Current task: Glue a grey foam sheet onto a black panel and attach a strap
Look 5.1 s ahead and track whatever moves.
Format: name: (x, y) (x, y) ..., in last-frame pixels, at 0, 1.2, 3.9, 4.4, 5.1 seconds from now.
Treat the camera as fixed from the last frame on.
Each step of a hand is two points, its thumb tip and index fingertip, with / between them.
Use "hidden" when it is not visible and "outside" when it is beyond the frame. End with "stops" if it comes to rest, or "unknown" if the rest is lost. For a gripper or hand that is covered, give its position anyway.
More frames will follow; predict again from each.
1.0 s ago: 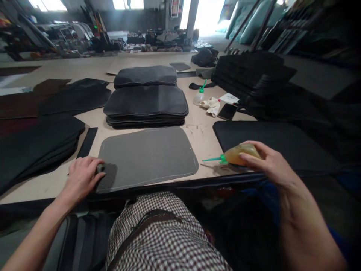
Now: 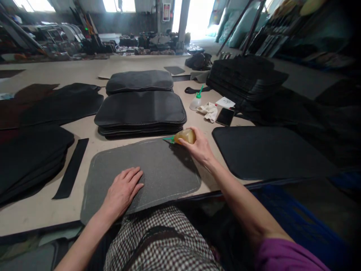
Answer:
amber glue bottle with green nozzle: (184, 137) hidden (202, 129) stops
black strap: (72, 168) (72, 168) (142, 235) (179, 207) (174, 168)
left hand: (142, 185)/(143, 173) (138, 187)/(139, 175) (124, 209)/(131, 193) (160, 175)/(157, 181) (160, 140)/(158, 140)

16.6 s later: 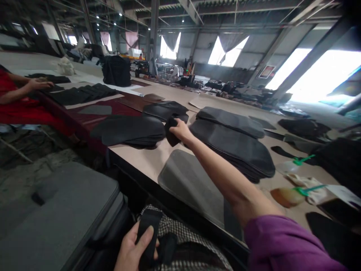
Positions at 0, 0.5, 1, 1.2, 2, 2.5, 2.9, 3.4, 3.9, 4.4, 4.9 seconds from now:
bundle of black straps: (171, 131) (158, 143) stops
small bunch of black straps: (149, 232) (152, 227) (149, 224) (146, 210) (165, 200) (158, 207) (165, 194) (162, 168) (160, 147) (163, 170) (150, 182)
black strap: hidden hidden hidden hidden hidden hidden hidden hidden hidden (179, 170) (227, 227)
left hand: (153, 225)/(154, 234) (157, 221)/(156, 227) (155, 214)/(155, 221) (150, 203)/(150, 208) (169, 205)/(161, 196) (158, 201)/(155, 194) (166, 192)/(161, 187) (158, 166)/(156, 172) (160, 146)/(158, 152) (166, 165)/(163, 166) (153, 162)/(144, 153)
right hand: (170, 132)/(169, 124) (146, 148)/(154, 145) (145, 151)/(152, 146) (148, 154)/(150, 147) (173, 193)/(173, 194) (169, 191)/(165, 199) (174, 187)/(176, 192) (169, 161)/(173, 169) (168, 141)/(170, 150) (185, 163)/(181, 170) (230, 205)/(216, 206)

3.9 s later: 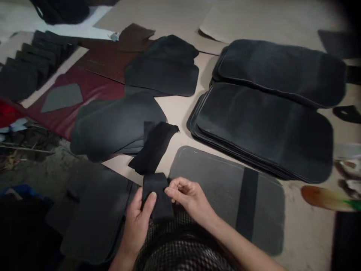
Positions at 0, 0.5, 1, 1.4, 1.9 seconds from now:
small bunch of black straps: (156, 194) (165, 219) outside (151, 163) (148, 156)
black strap: hidden (186, 225) outside outside outside
left hand: (155, 194)/(155, 185) (167, 220)/(165, 206) outside/(130, 243) (161, 153)/(155, 143) (157, 134)/(150, 119)
right hand: (165, 190)/(171, 196) (193, 218)/(189, 219) outside outside/(231, 263) (238, 266)/(221, 250)

